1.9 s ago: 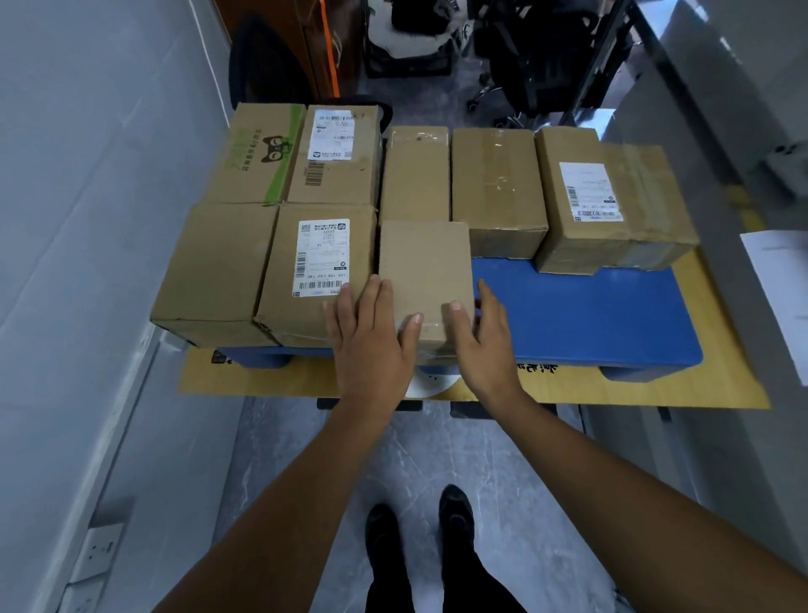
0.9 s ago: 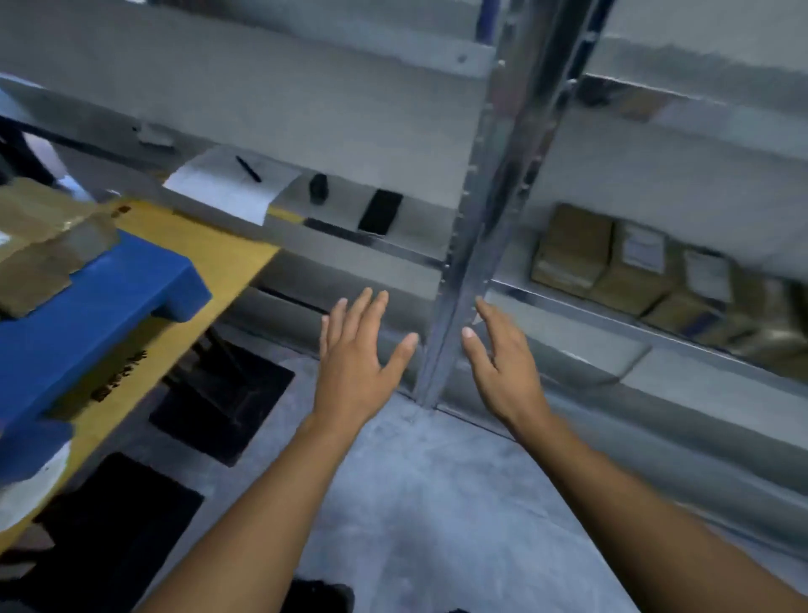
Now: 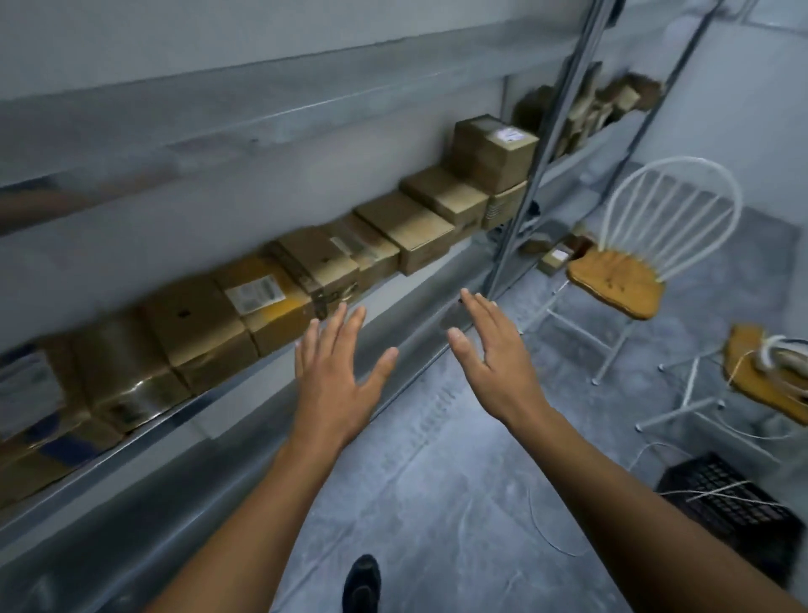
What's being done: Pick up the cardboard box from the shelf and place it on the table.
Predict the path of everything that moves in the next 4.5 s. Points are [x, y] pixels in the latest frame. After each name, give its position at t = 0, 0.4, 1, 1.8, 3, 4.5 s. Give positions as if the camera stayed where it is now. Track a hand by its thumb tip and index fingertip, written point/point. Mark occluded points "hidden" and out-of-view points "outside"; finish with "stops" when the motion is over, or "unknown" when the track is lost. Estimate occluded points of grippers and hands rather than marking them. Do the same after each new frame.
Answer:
cardboard box with wide white shipping label: [494, 152] [494, 152] [494, 152] [500, 145] [279, 552] hidden
left hand: [391, 349]/[360, 303] [500, 246]/[476, 216] [547, 153]/[509, 145] [526, 141]/[490, 136] [376, 548]/outside unknown
right hand: [456, 326]/[466, 288] [573, 222]/[578, 205] [584, 144]/[580, 137] [525, 133]/[523, 126] [350, 497]/[272, 475] unknown

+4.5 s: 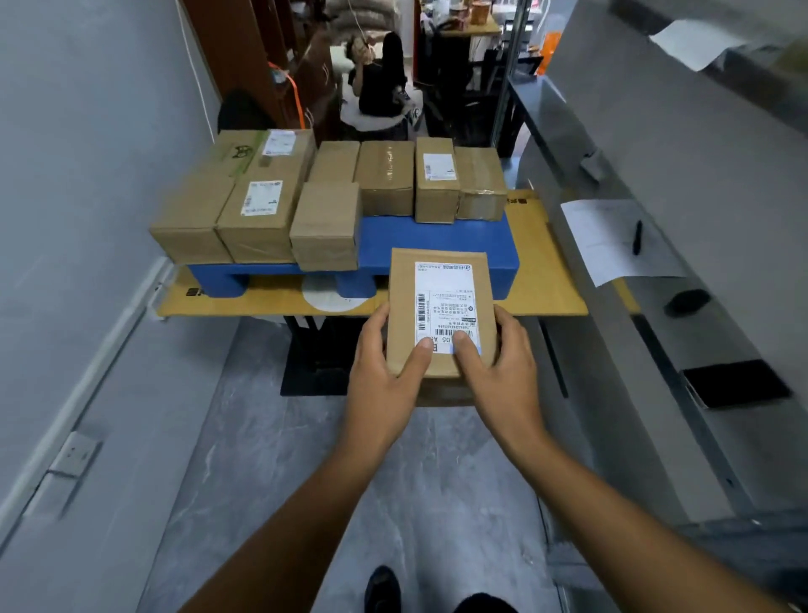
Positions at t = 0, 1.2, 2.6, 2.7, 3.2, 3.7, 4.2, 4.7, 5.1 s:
cardboard box with wide white shipping label: [441, 316] [403, 218] [469, 234] [473, 231] [476, 225] [479, 209] stops
pale plain cardboard box with clear tape: [327, 222] [327, 222] [327, 222] [327, 222] [327, 222] [327, 222] [327, 222] [351, 226] [366, 227]
left hand: [427, 340]/[392, 300] [393, 219]/[365, 209] [449, 207]/[432, 207] [453, 207]/[435, 211] [466, 200]/[445, 206] [420, 193]/[403, 189] [328, 227]/[312, 221] [346, 232]/[338, 225] [347, 221]/[323, 203]
right hand: [459, 331]/[485, 301] [414, 215]/[427, 206] [504, 206]/[523, 198] [502, 215]/[523, 203] [499, 209]/[521, 194] [470, 181]/[486, 162] [365, 214]/[381, 200] [377, 230]/[398, 224] [383, 227]/[421, 229]

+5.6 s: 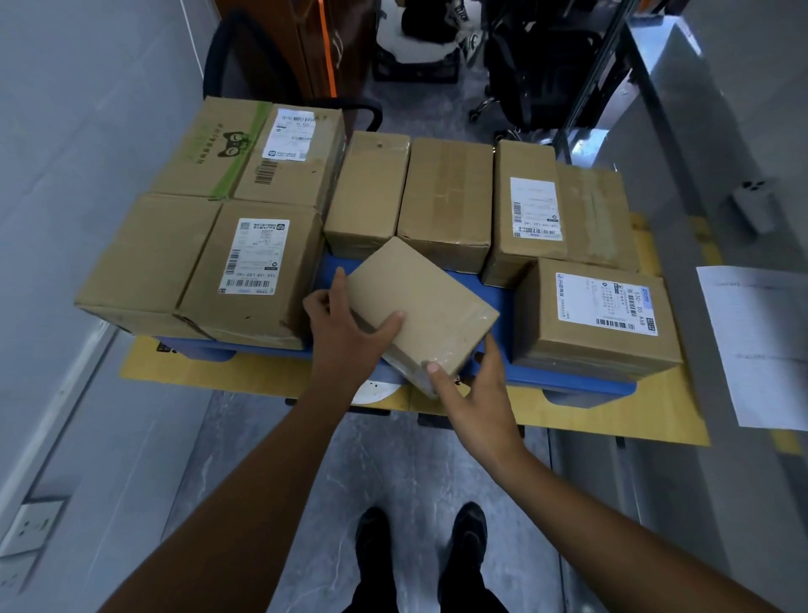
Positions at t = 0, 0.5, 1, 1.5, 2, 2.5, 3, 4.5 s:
pale plain cardboard box with clear tape: [420, 311] [430, 308] [445, 297] [438, 298] stops
worn cardboard box with white shipping label: [254, 269] [254, 269] [254, 269] [254, 269] [274, 281] [294, 286] [292, 282] [316, 280]
left hand: [400, 318]/[338, 272] [413, 311]/[362, 309] [425, 302]/[380, 296] [240, 306]/[218, 290] [233, 334]/[253, 315] [260, 273]/[233, 230] [258, 301]/[224, 272] [106, 287]/[123, 264]
right hand: [430, 363]/[487, 324] [458, 330]/[492, 300] [467, 311]/[497, 281] [319, 315]/[342, 278] [287, 335]/[326, 302] [259, 352]/[324, 316] [285, 308]/[346, 277] [125, 305]/[176, 284]

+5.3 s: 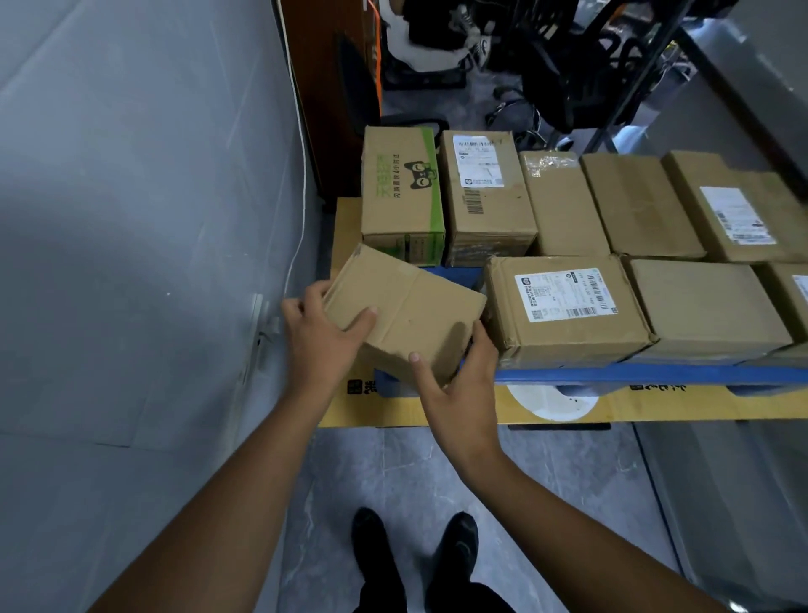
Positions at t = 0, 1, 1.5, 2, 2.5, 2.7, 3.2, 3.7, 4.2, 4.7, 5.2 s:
large plain cardboard box: [404, 312] [417, 306] [419, 335] stops
cardboard box with green stripe and cat logo: [403, 187] [403, 187] [403, 187] [397, 195] [398, 216] [400, 219] [400, 186] [400, 186] [400, 186] hidden hidden
cardboard box with label and printed barcode: [487, 190] [487, 190] [487, 190] [487, 198] [489, 214] [490, 213] [493, 191] stops
narrow plain cardboard box: [564, 205] [564, 205] [564, 205] [564, 205] [564, 205] [564, 205] [564, 205] [551, 220] [546, 194] stops
tall narrow cardboard box with white label: [725, 209] [725, 209] [725, 209] [725, 209] [725, 209] [725, 209] [725, 209] [725, 209] [725, 209] [706, 222] [703, 224]
low cardboard box with tape strip: [783, 212] [783, 212] [783, 212] [783, 212] [783, 212] [783, 212] [783, 212] [783, 212] [783, 212] [767, 230] [765, 233]
left hand: [375, 312]/[332, 289] [390, 297]/[350, 293] [408, 172]/[387, 159] [427, 131]/[408, 108] [434, 163]/[416, 136] [437, 166]/[417, 137] [535, 149]/[524, 129] [577, 163]/[560, 146] [625, 152]/[604, 137] [711, 162]/[688, 147] [726, 171]/[701, 152]
right hand: [413, 353]/[472, 314] [424, 326]/[463, 274] [479, 184]/[498, 154] [468, 126]/[482, 107] [472, 152]/[484, 140] [475, 158]/[485, 139] [585, 164]/[595, 151] [620, 157]/[624, 145] [660, 153]/[663, 140] [756, 169]/[752, 164] [770, 181]/[763, 173]

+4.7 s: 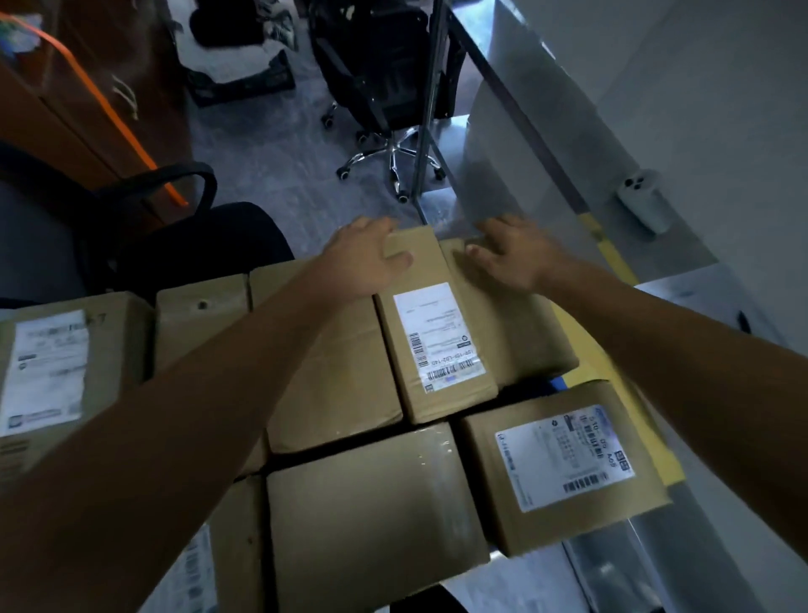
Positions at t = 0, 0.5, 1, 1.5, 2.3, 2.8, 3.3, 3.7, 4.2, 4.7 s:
left hand: [409, 254]/[392, 225] [427, 265]/[406, 232] [685, 511]/[658, 419] unknown
right hand: [469, 248]/[478, 230] [484, 266]/[489, 243] [769, 533]/[788, 474] unknown

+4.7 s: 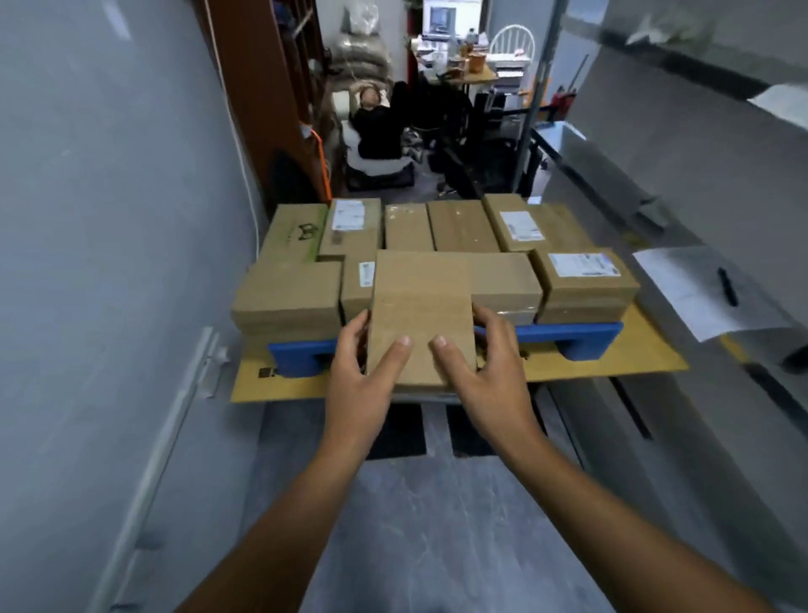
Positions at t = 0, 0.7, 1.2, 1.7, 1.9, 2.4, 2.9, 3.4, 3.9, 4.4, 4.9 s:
small plain taped cardboard box: [422, 319] [285, 185] [289, 199] stops
left hand: [406, 337]/[375, 307] [266, 176]/[258, 179] [269, 189]/[264, 194] [245, 175]/[241, 182] [286, 168]/[286, 163] [649, 400]/[665, 372] outside outside outside outside outside
right hand: [439, 340]/[465, 301] [289, 180]/[303, 167] [286, 184]/[294, 182] [312, 182]/[329, 176] [358, 191]/[376, 183] [726, 458]/[772, 454] outside unknown

